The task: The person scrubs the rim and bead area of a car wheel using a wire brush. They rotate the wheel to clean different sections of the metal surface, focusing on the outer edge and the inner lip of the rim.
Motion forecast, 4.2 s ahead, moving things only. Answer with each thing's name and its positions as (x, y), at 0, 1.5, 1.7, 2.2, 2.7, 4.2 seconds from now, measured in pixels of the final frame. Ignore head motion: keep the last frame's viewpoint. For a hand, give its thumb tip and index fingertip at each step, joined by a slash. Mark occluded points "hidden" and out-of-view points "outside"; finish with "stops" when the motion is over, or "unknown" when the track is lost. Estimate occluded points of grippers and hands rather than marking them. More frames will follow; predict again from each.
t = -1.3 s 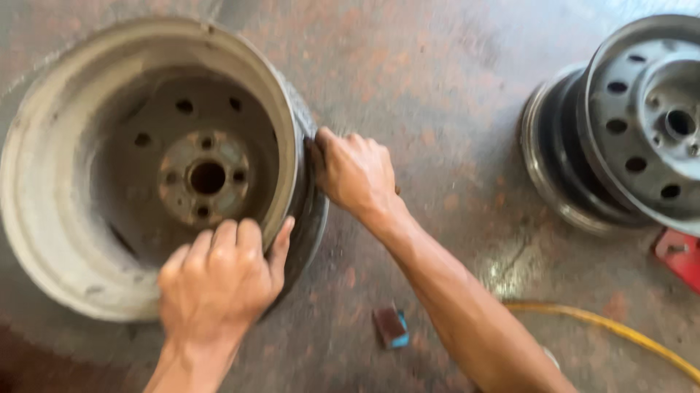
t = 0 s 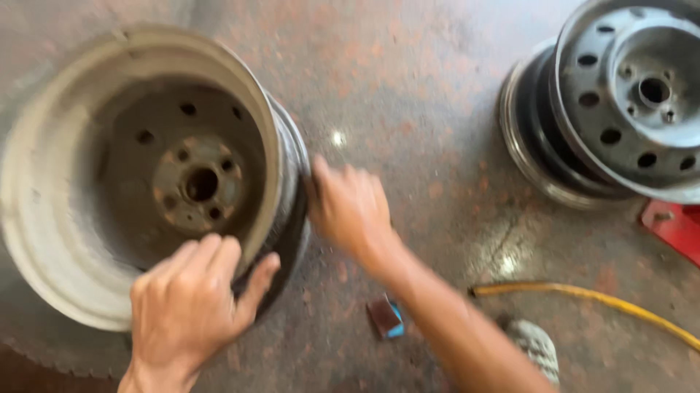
dirty grey steel wheel rim: (155, 179) (159, 163) (181, 171) (164, 187) (174, 199) (162, 192)
scraper blade with brown handle: hidden hidden (360, 118) (354, 144) (348, 170) hidden
left hand: (270, 257)/(223, 268) (221, 279)/(178, 277) (269, 252)/(222, 275) (279, 236)/(234, 261) (293, 223)/(250, 254) (268, 246)/(225, 278)
right hand: (308, 190)/(320, 187) (316, 150)/(325, 140) (315, 115)/(322, 111) (314, 217)/(328, 214) (316, 153)/(327, 155) (311, 220)/(320, 184)

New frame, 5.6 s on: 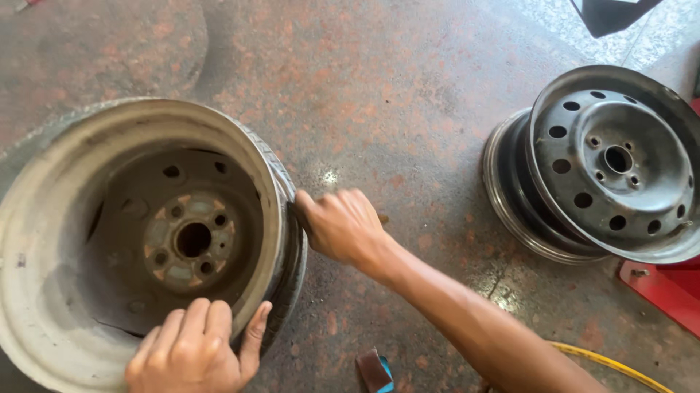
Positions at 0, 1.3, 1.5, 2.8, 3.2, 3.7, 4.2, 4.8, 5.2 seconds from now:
dirty grey steel wheel rim: (148, 242) (155, 246) (154, 246) (163, 236) (154, 245) (149, 243) (144, 243) stops
scraper blade with brown handle: (341, 215) (347, 251) (338, 213) (336, 218) (332, 245) (332, 240) (331, 235) (344, 229) (355, 225)
left hand: (260, 299)/(214, 332) (249, 323)/(201, 343) (244, 330)/(193, 349) (239, 319)/(197, 345) (269, 263)/(239, 299) (270, 278)/(236, 289) (250, 298)/(216, 320) (259, 280)/(229, 304) (253, 282)/(223, 301)
right hand: (299, 217)/(310, 206) (315, 242)/(315, 220) (310, 212)/(312, 194) (306, 209)/(310, 196) (299, 232)/(304, 215) (293, 286)/(306, 286) (301, 226)/(304, 215) (303, 245)/(301, 221) (291, 324)/(297, 307)

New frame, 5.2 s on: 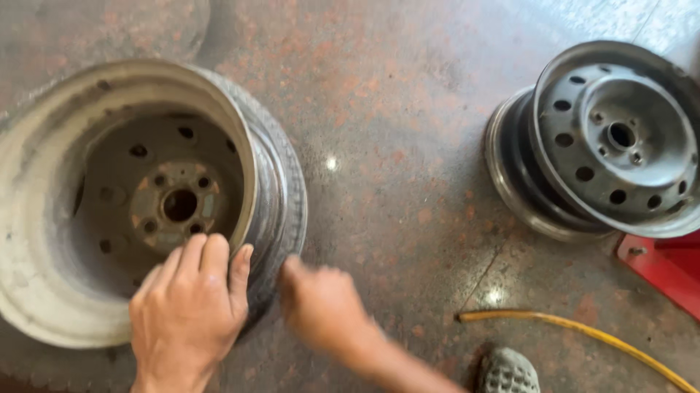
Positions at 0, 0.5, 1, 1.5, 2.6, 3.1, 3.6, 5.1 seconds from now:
dirty grey steel wheel rim: (133, 203) (183, 221) (172, 225) (203, 246) (151, 248) (146, 255) (135, 261) (182, 230)
scraper blade with brown handle: (346, 199) (360, 191) (317, 269) (315, 314) (321, 149) (285, 148) (243, 234) (374, 157)
left hand: (244, 249)/(215, 267) (227, 224)/(195, 264) (247, 213)/(218, 255) (166, 149)/(169, 226) (62, 160)/(81, 225) (35, 169)/(54, 269) (28, 179)/(56, 280) (136, 68)/(129, 142)
right hand: (284, 298)/(290, 281) (344, 183)/(335, 172) (308, 273)/(282, 231) (315, 333)/(263, 269) (313, 153)/(300, 145) (279, 161)/(247, 148) (241, 250)/(206, 244) (364, 131)/(358, 145)

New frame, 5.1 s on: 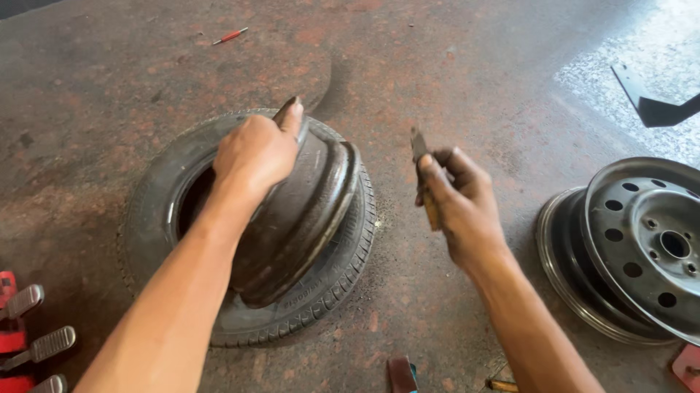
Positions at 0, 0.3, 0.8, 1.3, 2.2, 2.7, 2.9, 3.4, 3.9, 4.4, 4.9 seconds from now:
dirty grey steel wheel rim: (287, 210) (283, 215) (306, 200) (303, 211) (284, 210) (259, 216) (266, 227) (259, 220) (256, 220) (259, 191) (230, 197)
scraper blade with brown handle: (427, 183) (363, 247) (418, 123) (343, 136) (324, 175) (288, 218) (269, 177) (292, 218) (332, 231) (341, 233) (318, 256)
left hand: (297, 106)/(272, 148) (320, 134)/(291, 179) (270, 81)/(277, 139) (254, 88)/(286, 135) (207, 106)/(239, 145) (155, 132)/(183, 170) (166, 148)/(217, 195) (161, 151)/(210, 198) (156, 150)/(194, 193) (212, 178)/(248, 189) (221, 198)/(233, 210)
right hand: (422, 164)/(417, 174) (390, 206)/(372, 211) (409, 104)/(401, 106) (297, 144)/(287, 115) (264, 191)/(262, 173) (231, 228)/(219, 207) (224, 209)/(209, 192) (223, 240)/(219, 221) (283, 258)/(279, 237) (306, 246)/(306, 232) (286, 266)/(285, 250)

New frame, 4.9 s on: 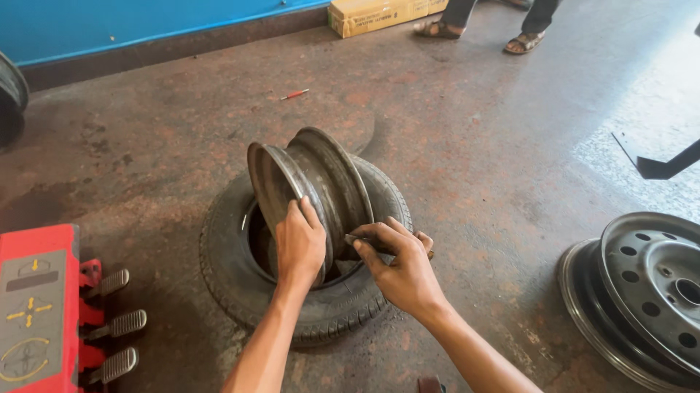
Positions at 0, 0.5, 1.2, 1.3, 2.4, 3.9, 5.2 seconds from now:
dirty grey steel wheel rim: (312, 201) (307, 194) (313, 185) (315, 185) (318, 191) (319, 192) (314, 188)
scraper blade with brown handle: (383, 245) (354, 201) (345, 177) (350, 191) (349, 204) stops
left hand: (308, 199)/(310, 213) (307, 196)/(315, 206) (311, 204)/(318, 212) (311, 207)/(320, 217) (299, 210)/(323, 232) (295, 205)/(318, 231) (280, 190)/(306, 210)
right hand: (358, 250)/(357, 238) (326, 206)/(324, 197) (316, 191)/(313, 182) (317, 193)/(314, 185) (319, 215)/(314, 203) (315, 205)/(308, 196) (311, 207)/(307, 197)

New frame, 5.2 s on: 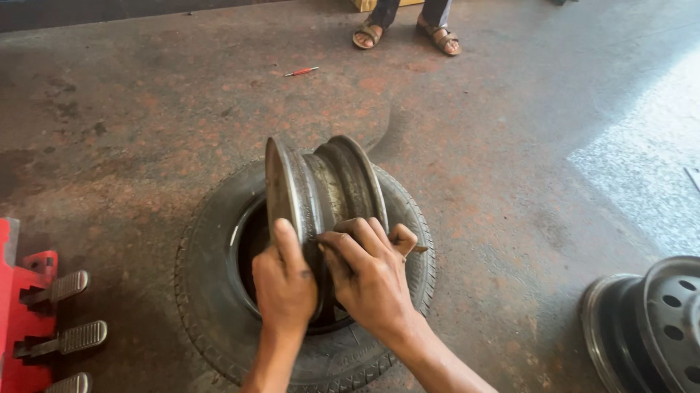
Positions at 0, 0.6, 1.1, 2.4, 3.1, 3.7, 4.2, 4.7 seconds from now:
dirty grey steel wheel rim: (326, 218) (327, 215) (322, 221) (324, 225) (326, 234) (316, 248) (314, 232) (315, 229)
scraper blade with brown handle: (370, 245) (363, 220) (365, 216) (361, 207) (385, 270) (401, 269) (353, 193) (355, 233)
left hand: (283, 221)/(311, 242) (294, 223)/(308, 243) (291, 225)/(304, 242) (294, 236)/(306, 255) (301, 267)/(307, 280) (283, 236)/(296, 247) (281, 234)/(301, 266) (282, 238)/(302, 258)
right hand: (322, 247)/(319, 234) (322, 231)/(316, 219) (314, 218)/(311, 210) (314, 208)/(311, 201) (338, 275)/(337, 263) (368, 260)/(367, 246) (304, 206)/(301, 198) (307, 235)/(302, 224)

